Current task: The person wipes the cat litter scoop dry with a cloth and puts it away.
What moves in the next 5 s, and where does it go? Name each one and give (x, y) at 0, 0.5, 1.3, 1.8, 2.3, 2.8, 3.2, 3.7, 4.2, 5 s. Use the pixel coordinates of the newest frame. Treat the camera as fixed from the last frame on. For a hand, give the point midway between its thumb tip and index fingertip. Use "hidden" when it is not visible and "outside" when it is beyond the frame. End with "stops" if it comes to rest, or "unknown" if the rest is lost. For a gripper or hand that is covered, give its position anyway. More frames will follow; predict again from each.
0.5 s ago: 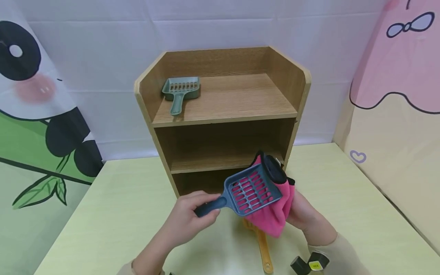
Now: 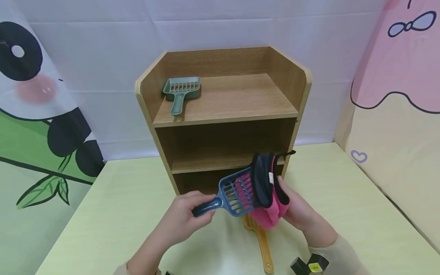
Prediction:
blue cat litter scoop: (232, 197) (237, 200) (238, 199) (241, 216) (247, 243) (242, 221) (243, 218) (245, 235) (242, 218) (247, 229)
pink cloth with black trim: (267, 191) (261, 195) (262, 194) (265, 203) (250, 223) (263, 208) (265, 204) (253, 216) (262, 206) (260, 213)
left hand: (209, 205) (219, 206) (217, 209) (218, 222) (224, 234) (219, 220) (219, 217) (225, 224) (219, 215) (225, 222)
right hand: (262, 175) (254, 183) (255, 183) (254, 199) (238, 220) (255, 206) (255, 199) (245, 213) (254, 204) (249, 210)

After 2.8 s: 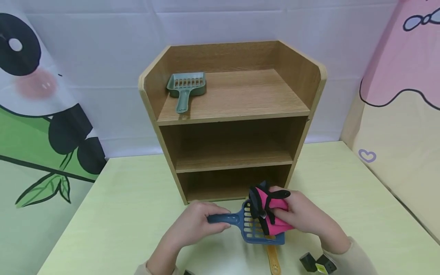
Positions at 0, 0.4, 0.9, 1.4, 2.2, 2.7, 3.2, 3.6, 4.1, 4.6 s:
blue cat litter scoop: (249, 223) (249, 220) (252, 238) (248, 220) (254, 231) (251, 223) (247, 210) (245, 203) (243, 194) (244, 195)
pink cloth with black trim: (270, 209) (272, 206) (261, 218) (269, 208) (267, 215) (269, 208) (273, 194) stops
left hand: (225, 222) (225, 218) (231, 226) (225, 217) (232, 223) (229, 218) (223, 211) (221, 206) (220, 201) (223, 205)
right hand: (262, 207) (262, 200) (252, 214) (261, 205) (256, 212) (259, 204) (265, 193) (263, 182) stops

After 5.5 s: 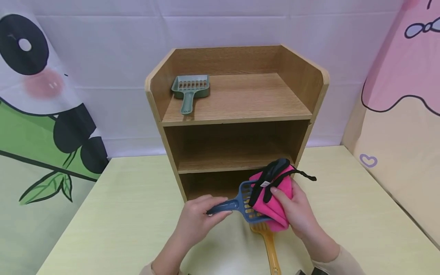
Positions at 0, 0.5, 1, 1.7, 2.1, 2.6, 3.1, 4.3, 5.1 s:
blue cat litter scoop: (247, 202) (243, 189) (246, 190) (253, 194) stops
pink cloth with black trim: (272, 193) (271, 193) (271, 193) (272, 199) (277, 196) (284, 191) (275, 196) (285, 190) (274, 197)
left hand: (223, 207) (222, 200) (228, 203) (240, 210) stops
right hand: (267, 181) (267, 183) (267, 184) (264, 190) (271, 186) (278, 181) (266, 190) (279, 181) (267, 190)

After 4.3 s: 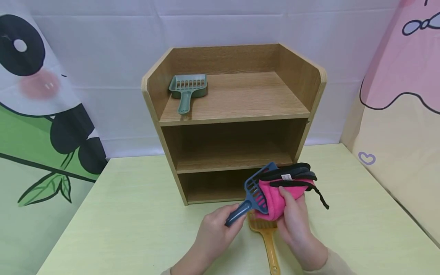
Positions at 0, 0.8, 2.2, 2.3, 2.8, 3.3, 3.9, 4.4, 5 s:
blue cat litter scoop: (254, 195) (251, 195) (245, 204) (245, 205) (247, 208) (245, 205) stops
pink cloth with black trim: (283, 189) (273, 195) (273, 196) (275, 199) (278, 203) (276, 196) (279, 202) (278, 196) (277, 195)
left hand: (237, 210) (238, 211) (220, 214) (220, 214) (222, 215) (220, 214) (222, 212) stops
right hand: (278, 179) (266, 189) (265, 180) (266, 183) (265, 187) (267, 182) (267, 186) (267, 183) (267, 181)

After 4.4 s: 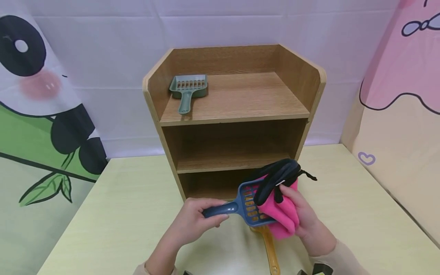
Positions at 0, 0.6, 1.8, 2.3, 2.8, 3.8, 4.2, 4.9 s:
blue cat litter scoop: (247, 205) (246, 204) (247, 210) (249, 227) (254, 244) (250, 233) (254, 243) (248, 203)
pink cloth with black trim: (278, 196) (277, 195) (283, 193) (276, 215) (265, 227) (273, 219) (268, 225) (283, 192)
left hand: (223, 211) (223, 211) (222, 216) (224, 228) (228, 237) (226, 231) (230, 235) (222, 208)
right hand: (267, 183) (267, 181) (271, 186) (259, 209) (248, 224) (257, 215) (252, 222) (269, 185)

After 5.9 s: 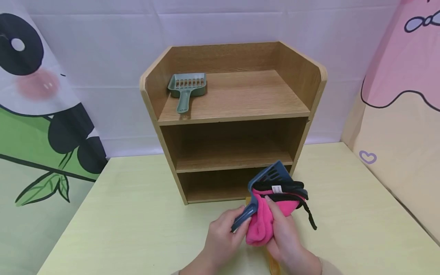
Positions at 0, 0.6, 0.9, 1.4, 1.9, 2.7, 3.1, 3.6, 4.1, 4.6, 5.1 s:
blue cat litter scoop: (255, 194) (254, 194) (253, 192) (239, 196) (218, 189) (225, 141) (228, 107) (227, 98) (226, 99) (229, 98) (227, 90)
pink cloth with black trim: (272, 208) (282, 197) (285, 192) (288, 186) (293, 188) (290, 193) (290, 192) (288, 193) (284, 195) stops
left hand: (242, 212) (237, 210) (234, 208) (215, 209) (191, 202) (188, 158) (192, 127) (203, 108) (218, 113) (233, 125) (230, 114)
right hand: (260, 191) (271, 183) (273, 181) (273, 179) (277, 187) (275, 187) (274, 186) (273, 185) (270, 186) stops

